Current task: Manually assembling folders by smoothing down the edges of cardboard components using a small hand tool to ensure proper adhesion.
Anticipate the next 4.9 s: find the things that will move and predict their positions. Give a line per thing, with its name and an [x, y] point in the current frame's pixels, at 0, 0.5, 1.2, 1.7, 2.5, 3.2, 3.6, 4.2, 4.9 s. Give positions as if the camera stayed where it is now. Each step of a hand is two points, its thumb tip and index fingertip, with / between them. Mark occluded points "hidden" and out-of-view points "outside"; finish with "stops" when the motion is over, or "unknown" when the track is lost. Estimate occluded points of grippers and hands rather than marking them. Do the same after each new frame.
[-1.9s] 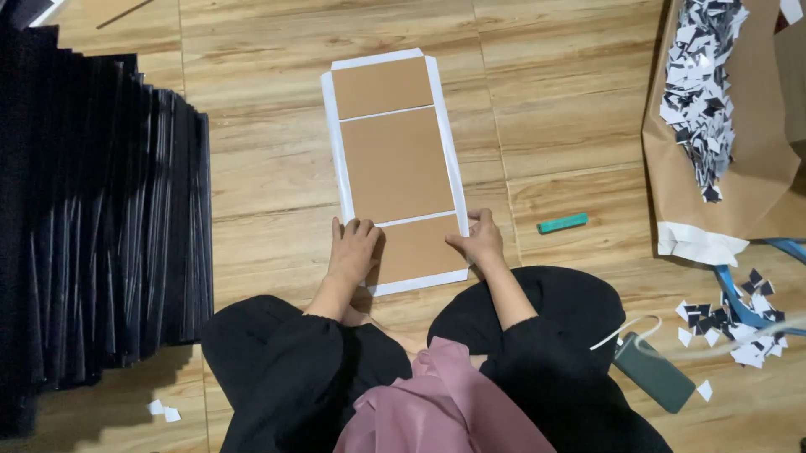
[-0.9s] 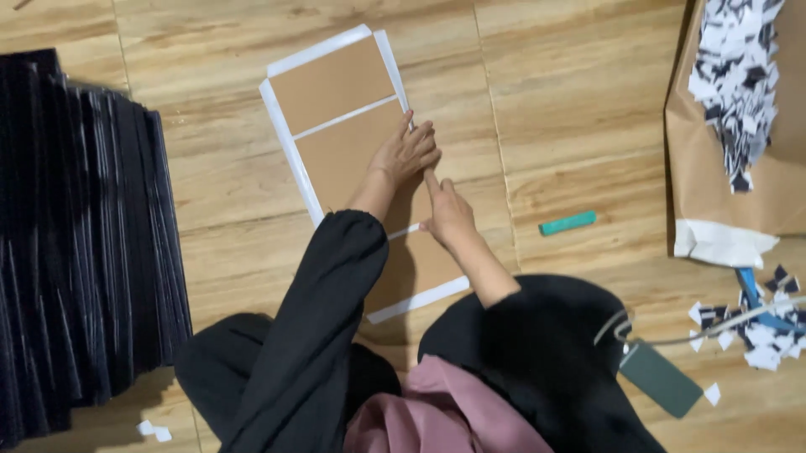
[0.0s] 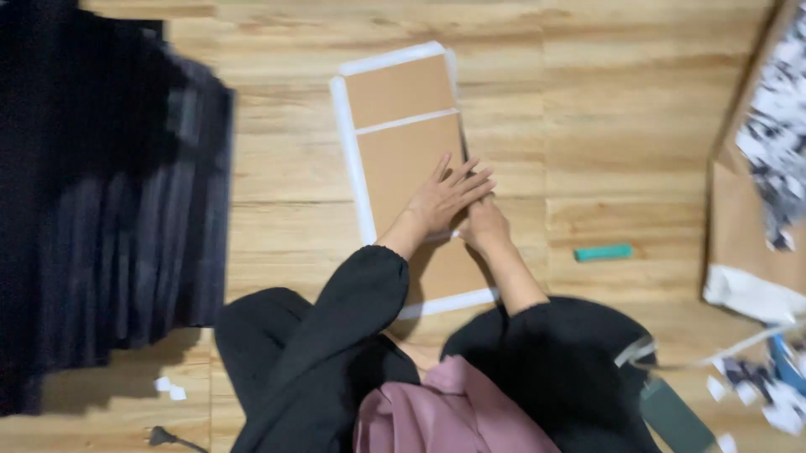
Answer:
brown cardboard folder panel with paper edges: [413, 180] [402, 179] [402, 171] [398, 176] stops
small green hand tool: [602, 253] [602, 253] [510, 211] [471, 290] [479, 139] [441, 139] [451, 95] [425, 90] [422, 63]
left hand: [447, 215]/[492, 182] [449, 231]/[462, 195] [442, 213]/[461, 191] [439, 214]/[457, 193] [435, 220]/[454, 198] [436, 216]/[448, 201] [436, 214]/[448, 196] [433, 214]/[448, 195] [430, 210]/[446, 187]
right hand: [460, 235]/[471, 194] [458, 286]/[471, 250] [502, 221]/[503, 207] [467, 302]/[470, 289] [468, 154]/[478, 140] [438, 150]/[449, 143] [433, 118]/[441, 107] [422, 103]/[430, 90] [423, 75]/[425, 64]

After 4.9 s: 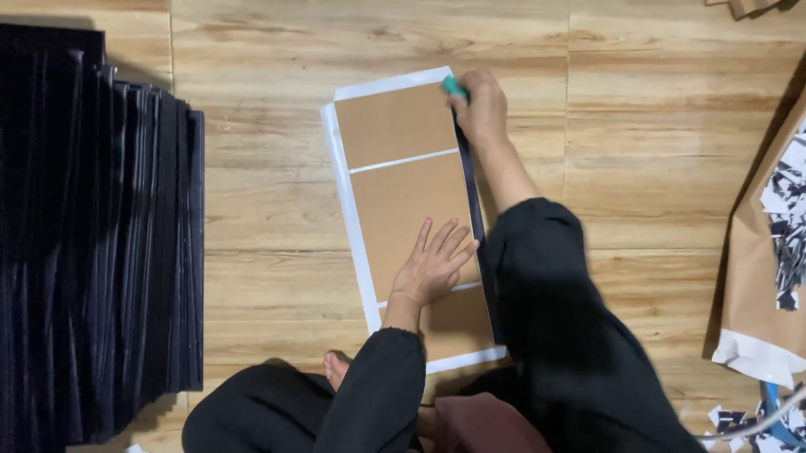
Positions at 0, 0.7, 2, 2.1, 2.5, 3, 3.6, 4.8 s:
small green hand tool: [457, 91] [474, 141] [471, 87] [459, 93] [473, 84] [483, 153] [467, 162] [494, 179]
left hand: [453, 263]/[473, 240] [456, 266]/[474, 248] [456, 268]/[473, 248] [457, 267]/[472, 247] [455, 272]/[474, 247] [457, 263]/[474, 246] [458, 266]/[473, 248] [467, 248]/[481, 214]
right hand: [455, 101]/[459, 88] [461, 151]/[473, 139] [468, 98]/[473, 81] [458, 104]/[462, 90] [467, 93]/[471, 76] [473, 165]/[485, 152] [462, 173]/[468, 159] [487, 193]/[492, 173]

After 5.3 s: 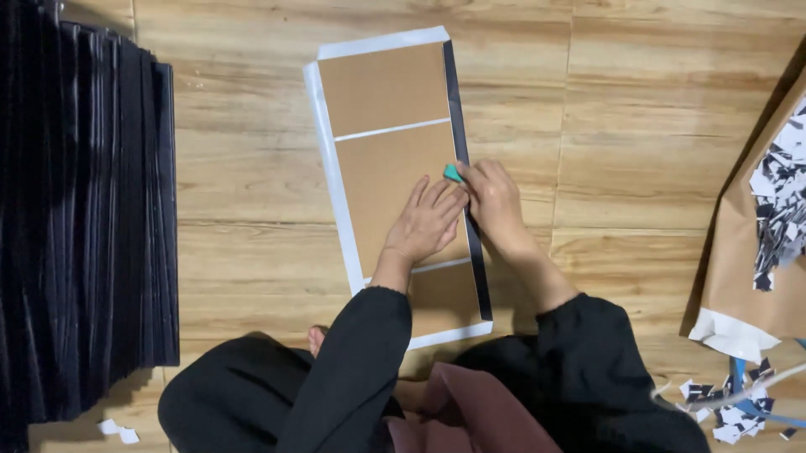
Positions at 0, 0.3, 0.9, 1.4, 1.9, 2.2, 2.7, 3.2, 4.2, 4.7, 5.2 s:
brown cardboard folder panel with paper edges: [402, 195] [403, 197] [404, 194] [403, 193] [404, 200] [402, 199] [410, 208] [392, 217] [410, 276] [409, 261] [402, 255]
small green hand tool: [456, 176] [438, 49] [449, 65] [438, 44] [436, 41] [464, 203] [524, 314] [586, 317] [602, 366] [602, 366] [593, 330]
left hand: [455, 219]/[465, 193] [454, 216]/[465, 187] [455, 207]/[464, 184] [456, 207]/[464, 184] [452, 213]/[465, 186] [434, 208]/[446, 173] [443, 274]/[500, 245] [464, 255]/[464, 252] [345, 262]/[295, 224] [455, 272]/[494, 259] [451, 312]/[468, 265]
right hand: [461, 183]/[456, 173] [453, 59]/[443, 44] [461, 77]/[457, 62] [452, 53]/[444, 38] [438, 55]/[439, 39] [468, 214]/[470, 201] [520, 329]/[540, 313] [596, 313]/[623, 313] [483, 343]/[500, 317] [485, 355]/[496, 313] [562, 325]/[600, 307]

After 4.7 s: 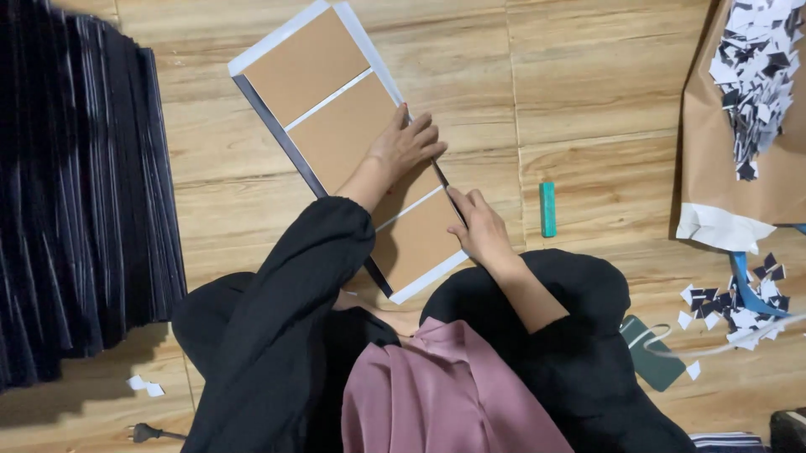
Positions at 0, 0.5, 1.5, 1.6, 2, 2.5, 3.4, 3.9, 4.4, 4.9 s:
brown cardboard folder panel with paper edges: [365, 156] [357, 150] [350, 149] [350, 144] [355, 139] [353, 136] [356, 131] [357, 130] [349, 127] [353, 132]
small green hand tool: [548, 209] [541, 190] [435, 153] [421, 142] [427, 177] [377, 83] [345, 43] outside outside [319, 9]
left hand: [411, 165]/[442, 145] [412, 200]/[418, 152] [402, 181]/[409, 143] [405, 178]/[410, 138] [388, 127]/[390, 81] [370, 110]/[373, 72] [372, 97]/[369, 75] [371, 100]/[371, 71] [361, 97]/[361, 64] [368, 103]/[369, 72]
right hand: [449, 232]/[450, 191] [519, 201]/[548, 174] [444, 164]/[437, 151] [432, 155]/[425, 141] [434, 187]/[431, 180] [392, 101]/[386, 88] [364, 63]/[356, 47] [335, 5]/outside outside [341, 30]/[334, 14]

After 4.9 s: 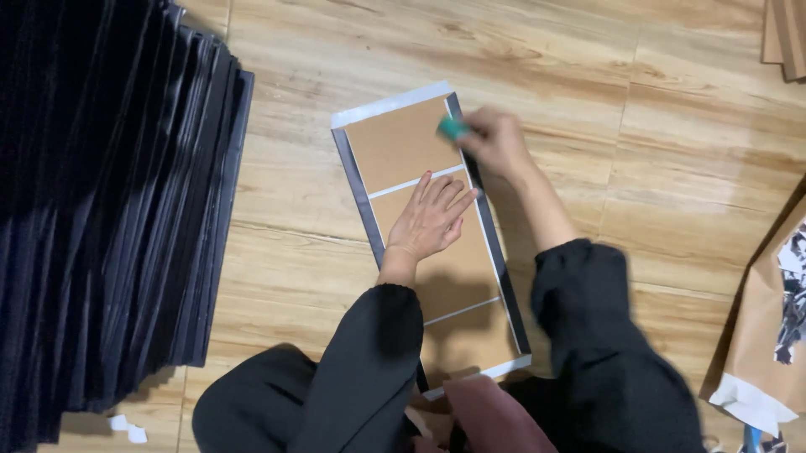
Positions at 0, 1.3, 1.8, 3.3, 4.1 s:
brown cardboard folder panel with paper edges: [435, 244] [429, 276] [428, 285] [449, 316] [415, 318]
small green hand tool: [455, 130] [524, 352] [532, 402] hidden [599, 407]
left hand: [460, 220]/[472, 192] [454, 280]/[440, 233] [436, 343]/[419, 298] [357, 240]/[377, 224] [481, 362]/[497, 294]
right hand: [458, 142]/[458, 125] [522, 363]/[527, 346] [532, 415]/[536, 395] [611, 379]/[583, 369] [530, 366]/[556, 349]

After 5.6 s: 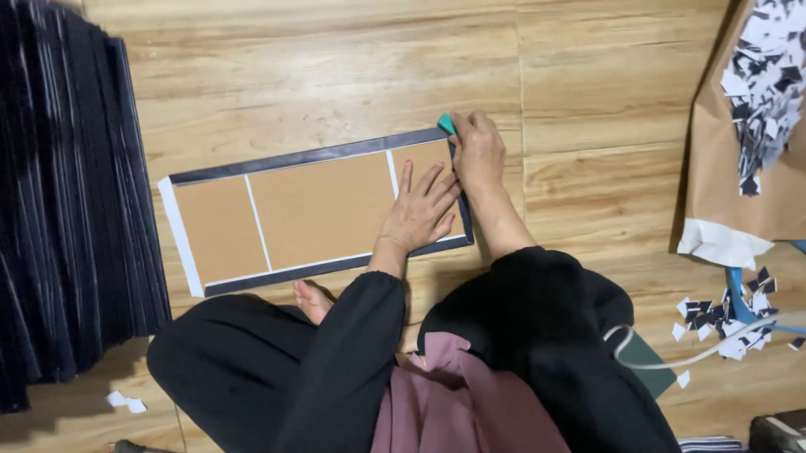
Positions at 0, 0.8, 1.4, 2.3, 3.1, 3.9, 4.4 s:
brown cardboard folder panel with paper edges: [325, 211] [328, 211] [328, 202] [319, 208] [327, 217] [393, 213] [400, 124]
small green hand tool: [450, 127] [463, 170] [458, 213] [463, 227] [474, 251] [607, 260] [611, 244]
left hand: [452, 214]/[461, 183] [458, 210]/[464, 187] [428, 179]/[420, 139] [427, 184]/[418, 143] [424, 186]/[413, 145] [443, 106]/[457, 111] [53, 62]/outside
right hand: [452, 139]/[451, 119] [463, 180]/[464, 167] [459, 224]/[457, 204] [460, 234]/[463, 221] [474, 258]/[476, 245] [547, 236]/[579, 216] [662, 246]/[584, 223]

